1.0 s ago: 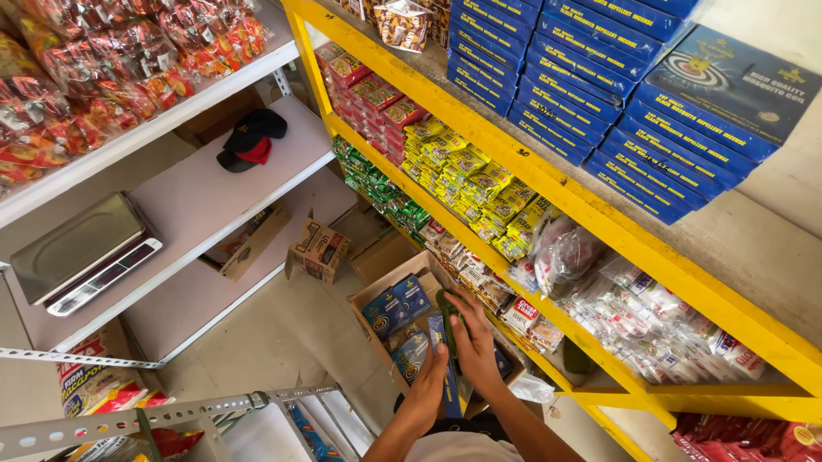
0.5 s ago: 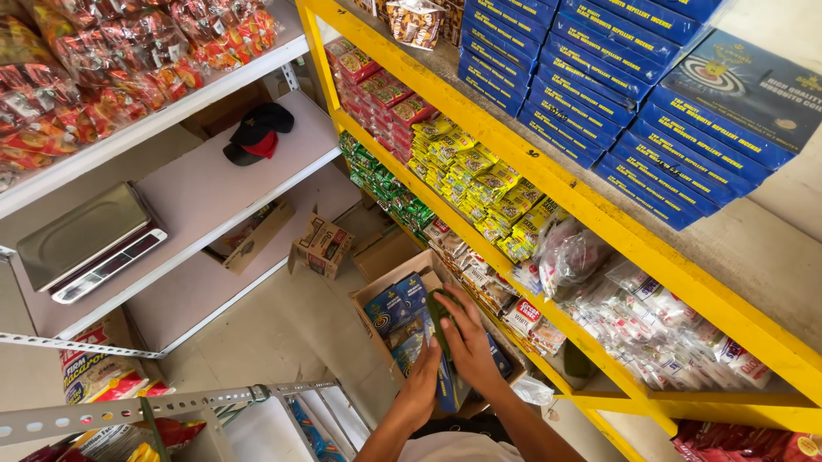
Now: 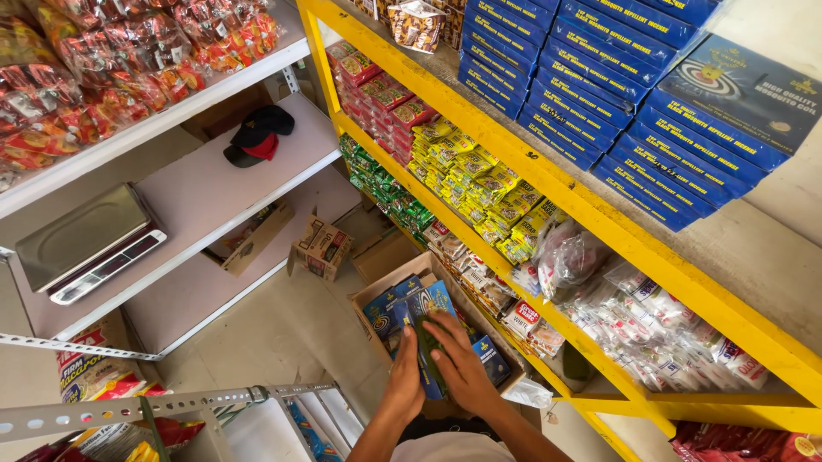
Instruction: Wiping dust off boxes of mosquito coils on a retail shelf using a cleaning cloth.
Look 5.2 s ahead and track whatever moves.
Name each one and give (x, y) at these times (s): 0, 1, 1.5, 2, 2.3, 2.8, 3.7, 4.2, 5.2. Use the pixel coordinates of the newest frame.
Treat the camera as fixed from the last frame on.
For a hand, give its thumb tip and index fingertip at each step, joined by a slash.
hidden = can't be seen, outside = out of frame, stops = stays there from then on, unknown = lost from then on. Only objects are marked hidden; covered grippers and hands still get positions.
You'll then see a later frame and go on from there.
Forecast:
blue mosquito coil box: (423, 352) (445, 353) (446, 353) (446, 354) (449, 353) (433, 334) stops
dark green cleaning cloth: (429, 344) (462, 303) (461, 306) (450, 322) (461, 313) (443, 341) (472, 328) (466, 320) (440, 365)
left hand: (405, 334)/(423, 322) (426, 350)/(433, 342) (428, 350)/(440, 339) (432, 352)/(438, 342) (430, 352)/(438, 342) (434, 350)/(432, 327) (431, 344)/(437, 330) stops
right hand: (433, 354)/(422, 326) (466, 301)/(464, 276) (462, 312)/(462, 283) (451, 332)/(447, 303) (466, 315)/(463, 288) (445, 358)/(442, 326) (468, 338)/(470, 312) (466, 326)/(464, 303) (444, 361)/(434, 337)

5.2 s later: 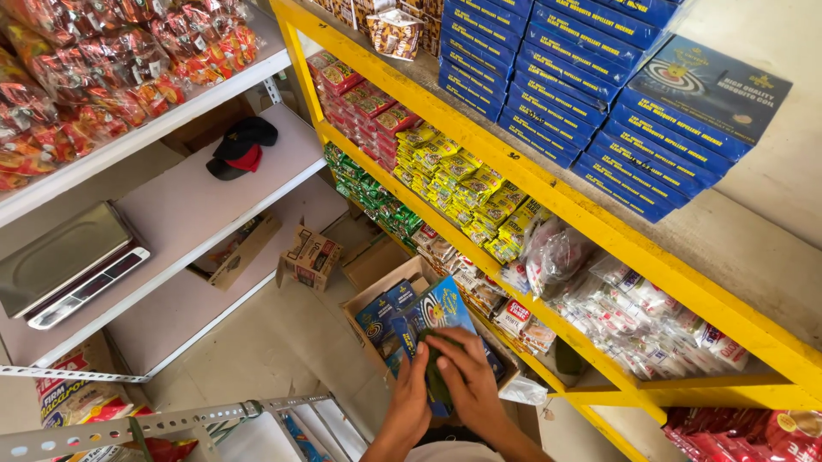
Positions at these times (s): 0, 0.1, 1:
dark green cleaning cloth: (434, 366) (440, 340) (449, 331)
right hand: (439, 362)/(428, 338) (444, 348)/(436, 324) (455, 336)/(452, 306)

